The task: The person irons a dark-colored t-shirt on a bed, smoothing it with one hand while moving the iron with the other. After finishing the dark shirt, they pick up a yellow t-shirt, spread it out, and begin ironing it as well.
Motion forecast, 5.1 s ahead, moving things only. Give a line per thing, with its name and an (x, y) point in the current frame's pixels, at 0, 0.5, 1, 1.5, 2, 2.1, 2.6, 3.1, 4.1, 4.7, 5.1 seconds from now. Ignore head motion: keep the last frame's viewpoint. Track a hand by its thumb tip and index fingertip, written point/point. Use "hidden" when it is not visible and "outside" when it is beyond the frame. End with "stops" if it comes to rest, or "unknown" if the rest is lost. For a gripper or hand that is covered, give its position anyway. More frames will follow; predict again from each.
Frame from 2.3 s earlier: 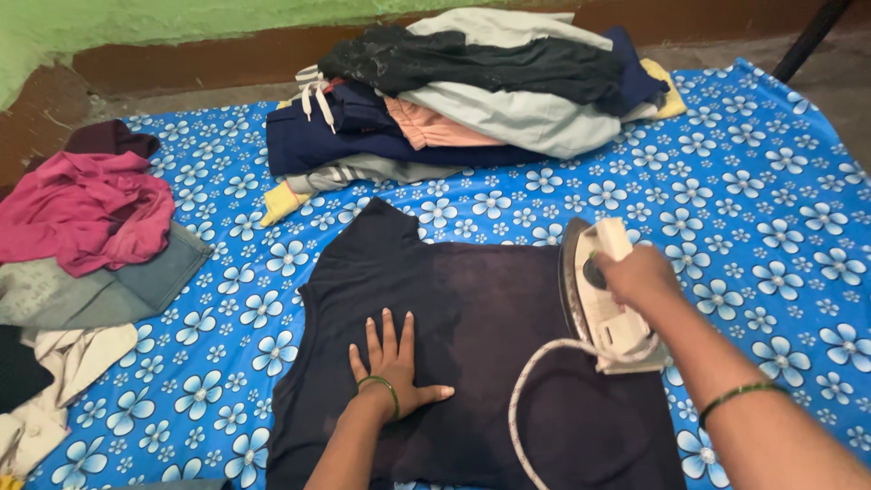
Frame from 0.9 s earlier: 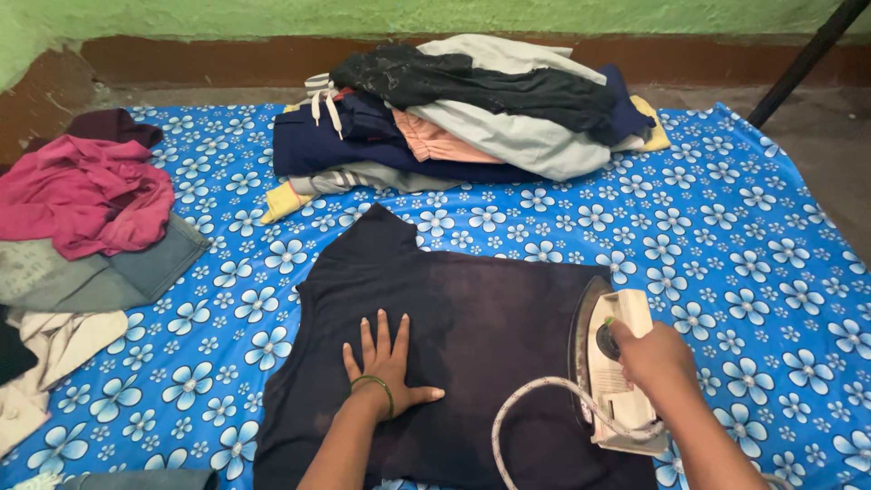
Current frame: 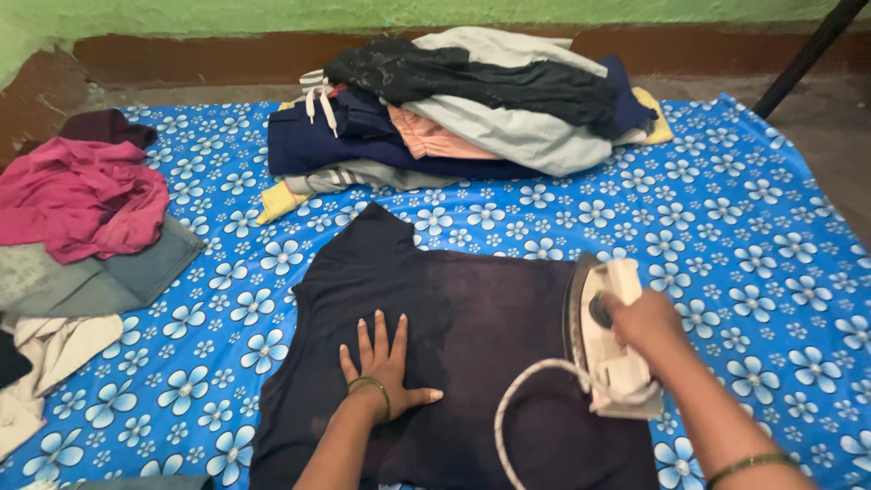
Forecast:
white corded clothes iron: (611, 338) (618, 334) (612, 331) (611, 352) (616, 323) (617, 336) (624, 358) (620, 315) (613, 313) (610, 364) (607, 326)
right hand: (602, 298)/(620, 329) (608, 293)/(623, 325) (602, 291)/(620, 320) (603, 309)/(619, 341) (607, 279)/(623, 311) (608, 294)/(625, 326) (615, 314)/(633, 342) (611, 272)/(622, 303) (604, 270)/(616, 300) (600, 322)/(612, 350) (600, 284)/(609, 310)

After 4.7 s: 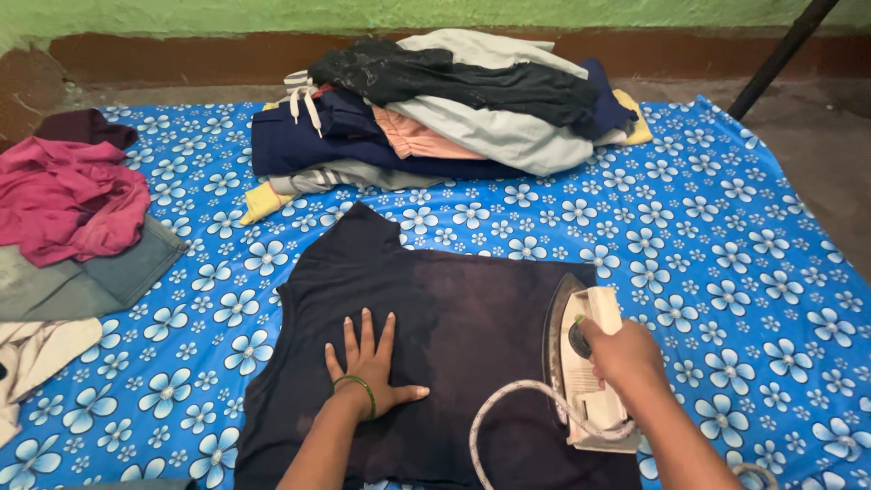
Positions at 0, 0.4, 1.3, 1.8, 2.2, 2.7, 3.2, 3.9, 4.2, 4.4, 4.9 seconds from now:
white corded clothes iron: (591, 365) (588, 327) (598, 355) (595, 326) (589, 363) (580, 321) (525, 385) (505, 359) (493, 382) (484, 350) (476, 380)
left hand: (427, 399)/(389, 315) (427, 398)/(387, 313) (425, 398)/(388, 315) (425, 399)/(387, 315) (426, 399)/(388, 315) (428, 396)/(390, 311) (415, 344)/(388, 303) stops
right hand: (581, 323)/(593, 351) (581, 285)/(591, 312) (590, 313)/(599, 339) (586, 287)/(595, 310) (578, 323)/(587, 346) (567, 284)/(577, 304) (509, 343)/(521, 360) (490, 318)/(510, 301) (481, 345)/(505, 328) (472, 310)/(498, 295) (462, 347)/(486, 330)

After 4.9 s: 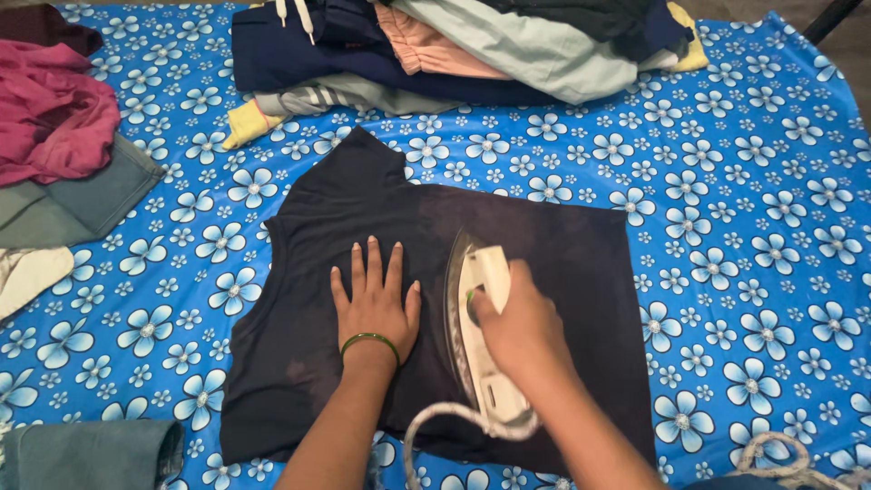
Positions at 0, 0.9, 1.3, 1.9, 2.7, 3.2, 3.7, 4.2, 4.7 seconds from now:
white corded clothes iron: (489, 332) (448, 323) (434, 305) (373, 304) (375, 295) (368, 302) (353, 320) (304, 285) (326, 325)
left hand: (416, 286)/(395, 243) (409, 231)/(400, 242) (435, 267)/(412, 201) (371, 263)/(361, 204) (370, 243)/(360, 201) (355, 252)/(348, 210) (338, 267)/(333, 228) (293, 239)/(284, 205) (318, 277)/(307, 234)
right hand: (476, 297)/(504, 279) (457, 248)/(438, 272) (499, 336)/(523, 296) (492, 330)/(523, 289) (465, 311)/(489, 266) (478, 305)/(501, 262) stops

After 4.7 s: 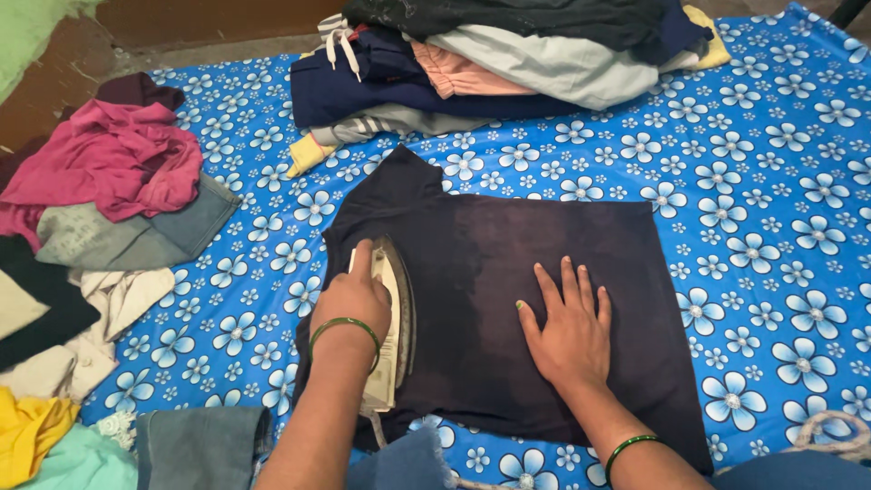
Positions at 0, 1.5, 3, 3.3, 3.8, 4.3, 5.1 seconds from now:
white corded clothes iron: (384, 324) (453, 271) (462, 279) (493, 286) (660, 308) (762, 290) (763, 268)
dark navy t-shirt: (487, 316) (487, 316) (487, 316) (487, 316) (499, 307) (502, 304) (456, 187)
left hand: (374, 280)/(362, 242) (447, 232)/(441, 197) (348, 309)/(323, 275) (367, 314)/(344, 269) (349, 309)/(358, 279) (359, 256)/(373, 241) outside
right hand: (520, 304)/(540, 263) (522, 301)/(542, 259) (448, 256)/(492, 188) (486, 268)/(511, 196) (659, 273)/(695, 205) (763, 264)/(783, 194) (465, 288)/(523, 132)

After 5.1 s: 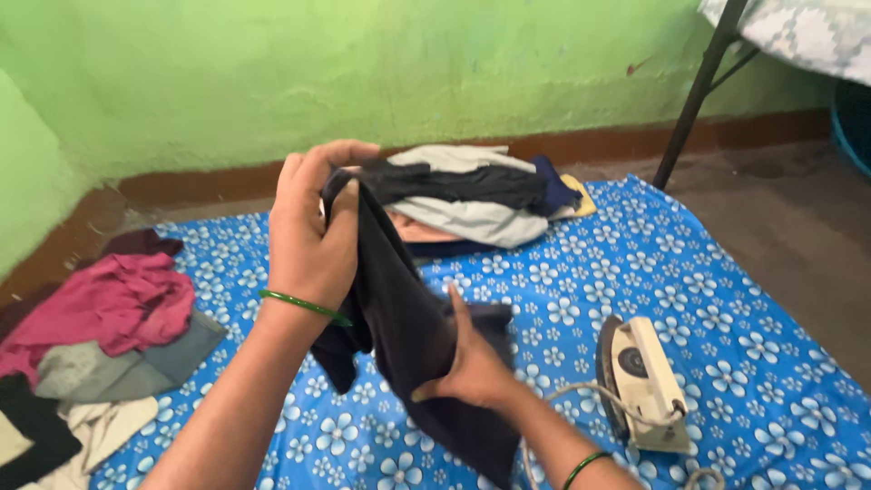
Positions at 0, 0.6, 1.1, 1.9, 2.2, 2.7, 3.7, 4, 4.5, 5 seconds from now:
dark navy t-shirt: (408, 327) (372, 352) (438, 314) (441, 176) (422, 209) stops
left hand: (353, 189)/(367, 152) (223, 222)/(225, 203) (302, 333)/(298, 310) (332, 195)/(273, 125) (340, 261)/(284, 206) (263, 348)/(200, 318) outside outside outside outside
right hand: (418, 398)/(450, 289) (498, 329)/(490, 331) (564, 321)/(554, 309) (538, 184)/(557, 139) (507, 255)/(515, 227) (372, 323)/(374, 307) outside outside outside outside/(141, 489)

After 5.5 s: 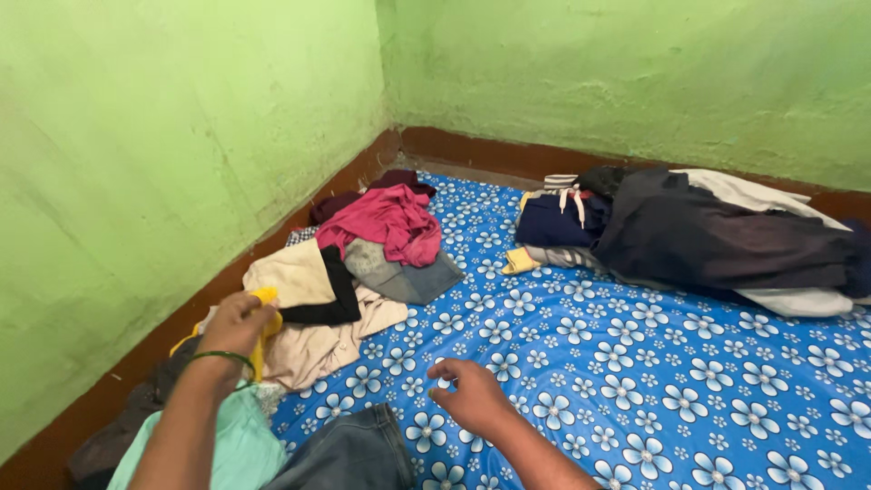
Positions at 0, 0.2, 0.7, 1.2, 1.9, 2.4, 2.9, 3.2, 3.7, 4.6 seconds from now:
yellow t-shirt with blue logo: (261, 327) (239, 298) (275, 179) (741, 193) (864, 376) (852, 379) (846, 423) (857, 424) (833, 438) (847, 372)
left hand: (273, 307)/(272, 309) (222, 246)/(229, 242) outside unknown
right hand: (431, 395)/(431, 375) (431, 387)/(431, 367) (376, 376)/(410, 288) outside/(835, 130) outside outside outside outside outside outside

